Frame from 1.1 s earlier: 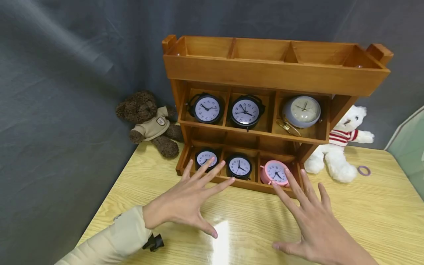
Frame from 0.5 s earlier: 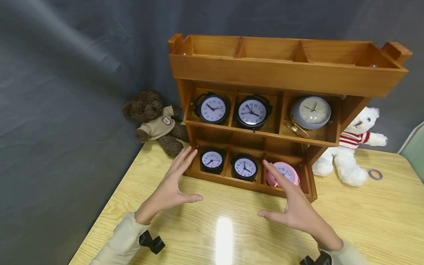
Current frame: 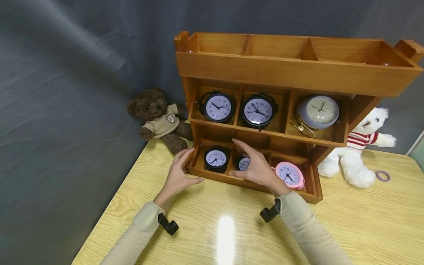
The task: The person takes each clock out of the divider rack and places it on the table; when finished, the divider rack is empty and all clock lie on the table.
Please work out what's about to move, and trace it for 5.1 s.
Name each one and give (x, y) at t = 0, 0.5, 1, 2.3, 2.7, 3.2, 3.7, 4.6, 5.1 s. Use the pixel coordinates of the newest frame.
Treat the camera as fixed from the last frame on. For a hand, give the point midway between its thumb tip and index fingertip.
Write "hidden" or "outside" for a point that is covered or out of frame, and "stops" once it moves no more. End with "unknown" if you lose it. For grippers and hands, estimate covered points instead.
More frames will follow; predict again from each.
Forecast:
small black alarm clock: (216, 159) (215, 159) (215, 158) (212, 171) (205, 188) (200, 199) stops
right hand: (235, 157) (219, 160) (218, 160) (213, 173) (208, 189) (203, 200) (202, 203) (254, 166) (252, 169)

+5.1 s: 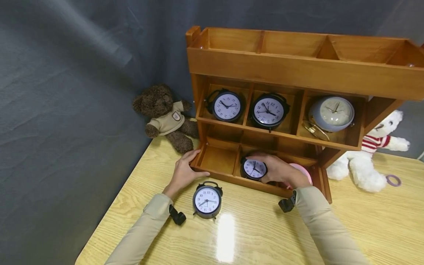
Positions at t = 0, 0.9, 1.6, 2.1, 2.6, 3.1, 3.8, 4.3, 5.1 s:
small black alarm clock: (254, 168) (261, 167) (243, 206) (236, 209) stops
pink alarm clock: (301, 174) (301, 174) (301, 174) (301, 174) (301, 174) (301, 174) (295, 176) (302, 175) (280, 215)
right hand: (260, 170) (263, 170) (245, 209) (239, 212) (246, 206) (303, 178) (295, 176) (303, 177) (281, 225)

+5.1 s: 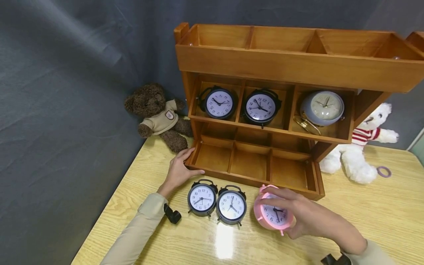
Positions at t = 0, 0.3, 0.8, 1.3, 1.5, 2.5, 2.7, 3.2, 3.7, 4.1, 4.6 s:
blue-gray clock with gold stand: (323, 108) (323, 108) (323, 108) (323, 108) (323, 108) (329, 106) (336, 115) (327, 188) (314, 212) (306, 221) (304, 219)
right hand: (275, 220) (270, 223) (267, 221) (313, 156) (327, 119) (328, 106) (337, 117) (328, 192) (316, 217) (303, 226) (307, 213)

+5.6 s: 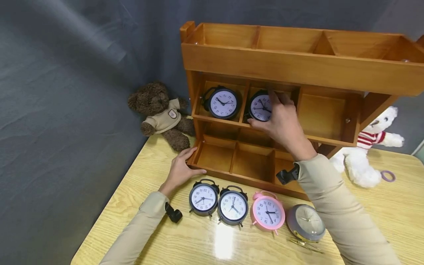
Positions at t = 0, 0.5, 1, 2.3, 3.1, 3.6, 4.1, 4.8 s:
large black alarm clock: (264, 107) (268, 106) (284, 140) (363, 243) (348, 241) stops
right hand: (264, 105) (269, 105) (283, 135) (358, 240) (340, 200) (245, 113) (226, 106) (226, 106)

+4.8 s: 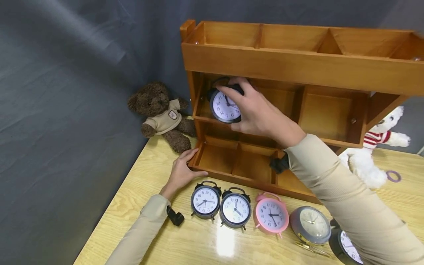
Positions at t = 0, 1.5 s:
large black alarm clock: (227, 105) (364, 182)
right hand: (228, 108) (368, 186)

